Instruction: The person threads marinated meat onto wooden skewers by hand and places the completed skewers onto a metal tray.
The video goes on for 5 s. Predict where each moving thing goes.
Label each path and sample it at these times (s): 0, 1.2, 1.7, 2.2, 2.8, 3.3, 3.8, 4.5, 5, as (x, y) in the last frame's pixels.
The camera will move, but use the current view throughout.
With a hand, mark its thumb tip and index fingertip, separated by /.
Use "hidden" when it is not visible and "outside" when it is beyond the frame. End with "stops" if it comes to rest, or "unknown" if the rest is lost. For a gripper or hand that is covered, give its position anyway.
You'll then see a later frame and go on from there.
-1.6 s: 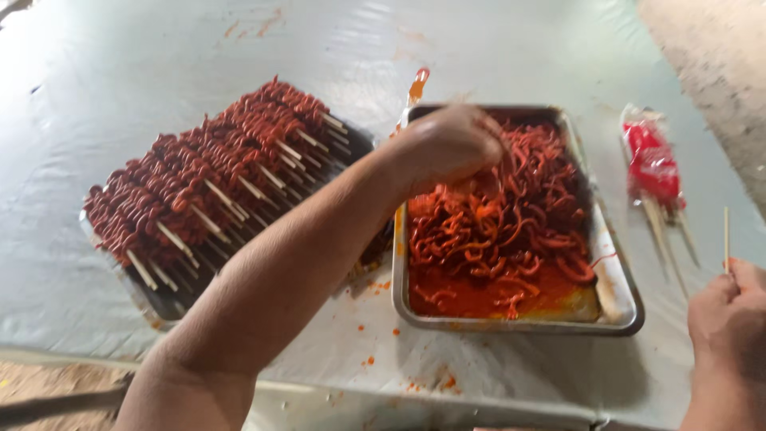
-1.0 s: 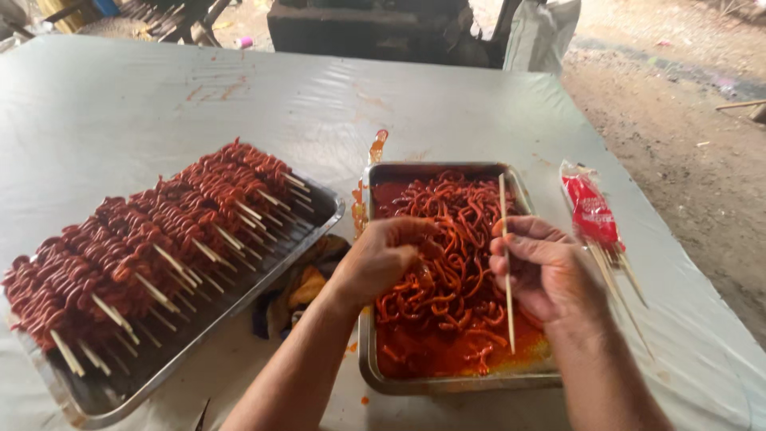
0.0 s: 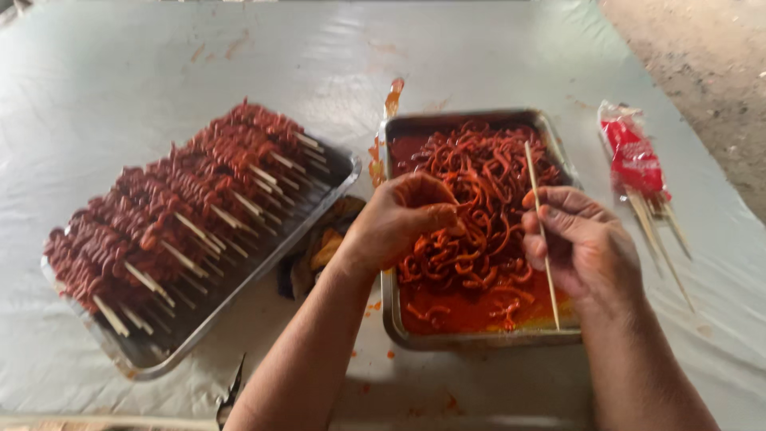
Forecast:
wooden skewer: (542, 236) (507, 200) (463, 218) (464, 217) (466, 223) (464, 213) stops
long marinated meat strand: (455, 227) (432, 196) (425, 189) (426, 192) (443, 196) (444, 192) (439, 186) (443, 178) (438, 190)
left hand: (448, 211)/(449, 201) (422, 182)/(432, 176) (406, 170)/(416, 157) (414, 173)/(422, 160) (440, 192)/(440, 177) (425, 173)/(445, 183) (420, 172)/(434, 170) (428, 170)/(436, 166) (423, 173)/(423, 164)
right hand: (547, 207)/(538, 198) (512, 233)/(511, 225) (484, 235)/(480, 232) (490, 238)/(482, 234) (494, 244)/(484, 239) (491, 236)/(480, 230) (490, 240)/(483, 236) stops

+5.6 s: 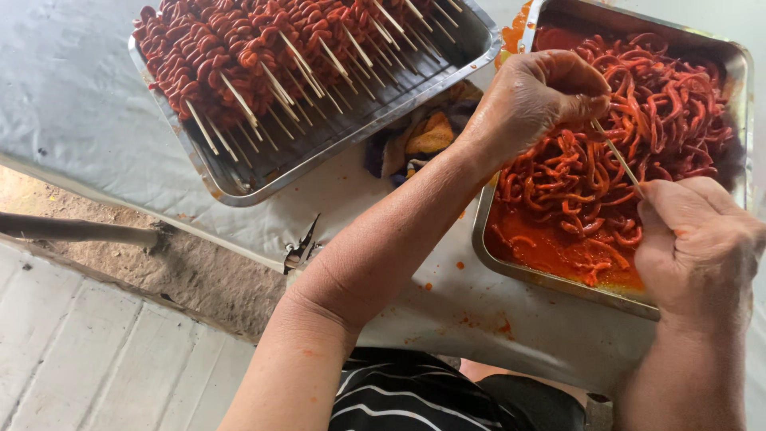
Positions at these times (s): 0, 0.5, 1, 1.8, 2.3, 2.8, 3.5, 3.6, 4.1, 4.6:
wooden skewer: (622, 162) (611, 170) (626, 157) (629, 157) (645, 159) (621, 169) (625, 162) (623, 161) (629, 157) (630, 157)
long marinated meat strand: (595, 122) (596, 140) (596, 114) (603, 120) (621, 111) (594, 126) (605, 125) (607, 126) (610, 114) (611, 117)
left hand: (607, 103)/(606, 92) (615, 115)/(612, 107) (584, 74)/(591, 70) (612, 104)/(615, 82) (587, 92)/(594, 83) (587, 86)/(592, 76) (600, 95)/(612, 96) (605, 97)/(617, 101) (596, 85)/(577, 118) (588, 84)/(593, 69)
right hand: (653, 204)/(645, 190) (633, 200)/(630, 195) (667, 208)/(644, 187) (648, 194)/(649, 187) (662, 202)/(659, 189) (649, 209)/(641, 195) (656, 206)/(641, 194) (655, 207)/(636, 190) (642, 203)/(639, 187) (660, 198)/(647, 186)

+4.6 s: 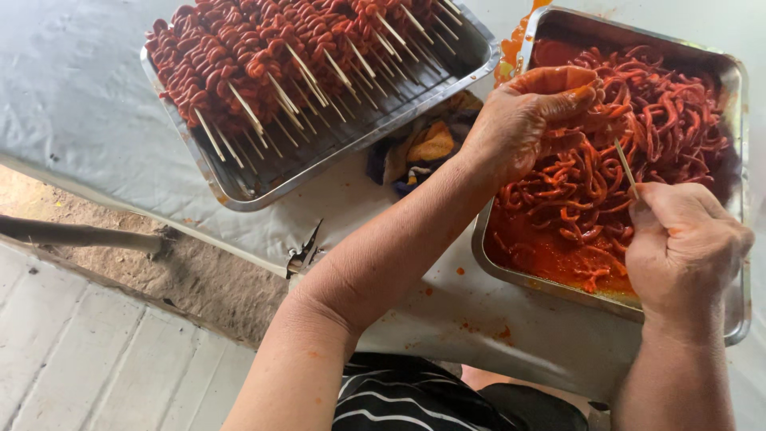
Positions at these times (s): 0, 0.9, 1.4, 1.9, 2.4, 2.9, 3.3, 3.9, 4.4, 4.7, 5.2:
long marinated meat strand: (604, 122) (614, 116) (607, 119) (590, 128) (595, 130) (603, 148) (619, 137) (607, 142) stops
left hand: (581, 91)/(586, 76) (587, 103)/(604, 87) (577, 94)/(583, 85) (586, 100)/(589, 85) (588, 99)/(597, 93) (607, 123)/(613, 127) (593, 116)/(590, 138) (572, 93)/(584, 92) (577, 102)/(587, 95) (585, 105)/(593, 101) (590, 96)/(606, 93)
right hand: (654, 201)/(640, 189) (649, 200)/(648, 190) (650, 206)/(648, 193) (641, 208)/(636, 194) (643, 211)/(636, 193) (635, 209)/(628, 195) (653, 209)/(640, 194) (647, 198)/(638, 193) (648, 202)/(638, 196) (642, 204)/(635, 192) (628, 206)/(628, 200)

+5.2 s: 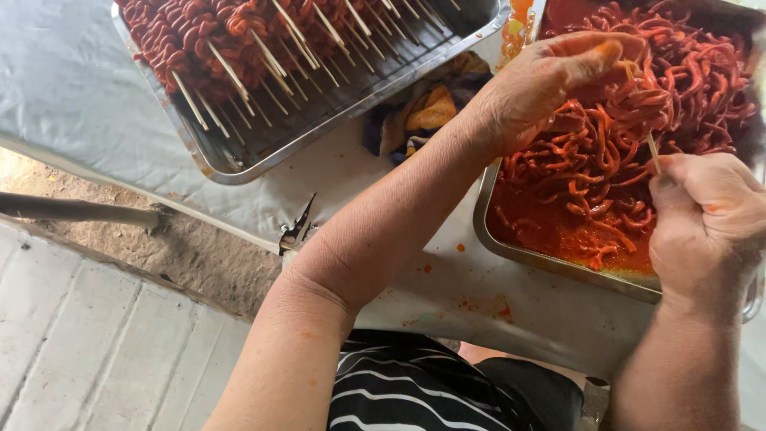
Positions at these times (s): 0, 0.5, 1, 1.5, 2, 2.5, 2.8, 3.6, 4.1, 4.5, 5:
wooden skewer: (649, 135) (637, 140) (632, 145) (632, 146) (630, 143) (627, 97) (630, 99) (719, 114) hidden hidden hidden
long marinated meat strand: (639, 108) (624, 118) (619, 124) (620, 124) (621, 125) (641, 142) (643, 145) (719, 145) (725, 169) (713, 170) (710, 165)
left hand: (625, 54)/(644, 51) (595, 55)/(597, 51) (605, 62)/(600, 58) (613, 73)/(627, 76) (624, 82)/(636, 86) (641, 111)/(652, 113) (646, 114)/(656, 114) (617, 107)/(620, 81) (631, 241)/(646, 235) (591, 250)/(590, 250) (635, 125)/(621, 134)
right hand: (659, 181)/(660, 174) (661, 199)/(657, 182) (657, 199)/(654, 184) (651, 195)/(648, 179) (647, 188)/(641, 173) (652, 186)/(651, 174) (654, 187)/(652, 170) (717, 194)/(710, 185) (701, 199)/(693, 192) stops

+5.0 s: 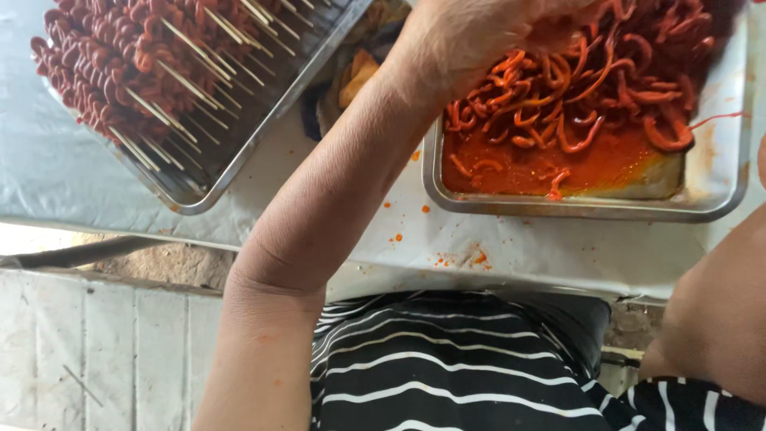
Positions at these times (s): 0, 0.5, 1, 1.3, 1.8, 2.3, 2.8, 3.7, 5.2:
wooden skewer: hidden outside (598, 47) (582, 55) (577, 50) (608, 28) (580, 39) (581, 36) hidden
long marinated meat strand: (739, 19) (726, 17) (626, 86) (616, 92) (611, 90) (628, 71) (609, 81) (610, 77) (695, 47)
short marinated meat strand: (563, 30) (537, 33) outside outside outside outside outside outside hidden
left hand: (592, 6)/(576, 24) (547, 14)/outside outside outside outside outside/(534, 14) outside outside (564, 203)/(560, 200)
right hand: (724, 73)/(713, 66) (730, 84)/(716, 78) (661, 129)/(656, 118) (649, 132)/(642, 119) (645, 132)/(639, 119) (652, 125)/(648, 115) (637, 116)/(637, 111) (633, 115)/(636, 109) (695, 92)/(684, 85)

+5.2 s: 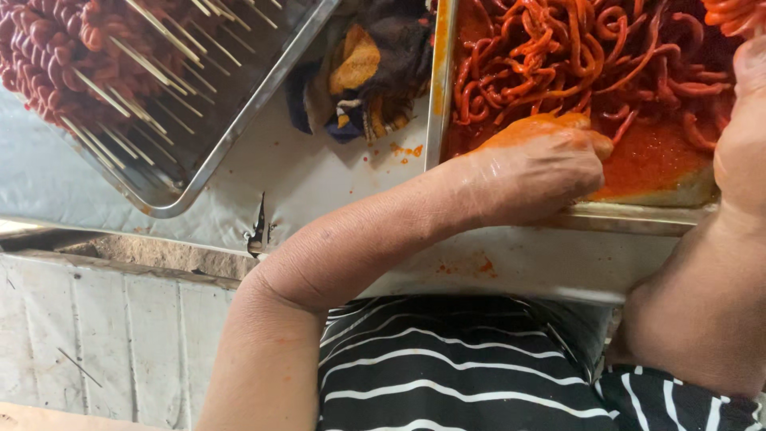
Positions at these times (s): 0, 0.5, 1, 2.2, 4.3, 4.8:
wooden skewer: hidden outside outside (615, 4) hidden hidden
long marinated meat strand: (735, 14) (750, 10) (660, 54) (655, 57) hidden hidden
short marinated meat strand: hidden outside (641, 23) (637, 29) hidden hidden
short marinated meat strand: hidden (603, 17) outside outside hidden hidden
left hand: (569, 193)/(565, 190) (584, 9)/outside outside outside (542, 73)/(552, 75) (578, 97)/(582, 97)
right hand: (728, 70)/(716, 61) outside/(743, 57) (687, 117)/(679, 102) (684, 111)/(676, 102) unknown

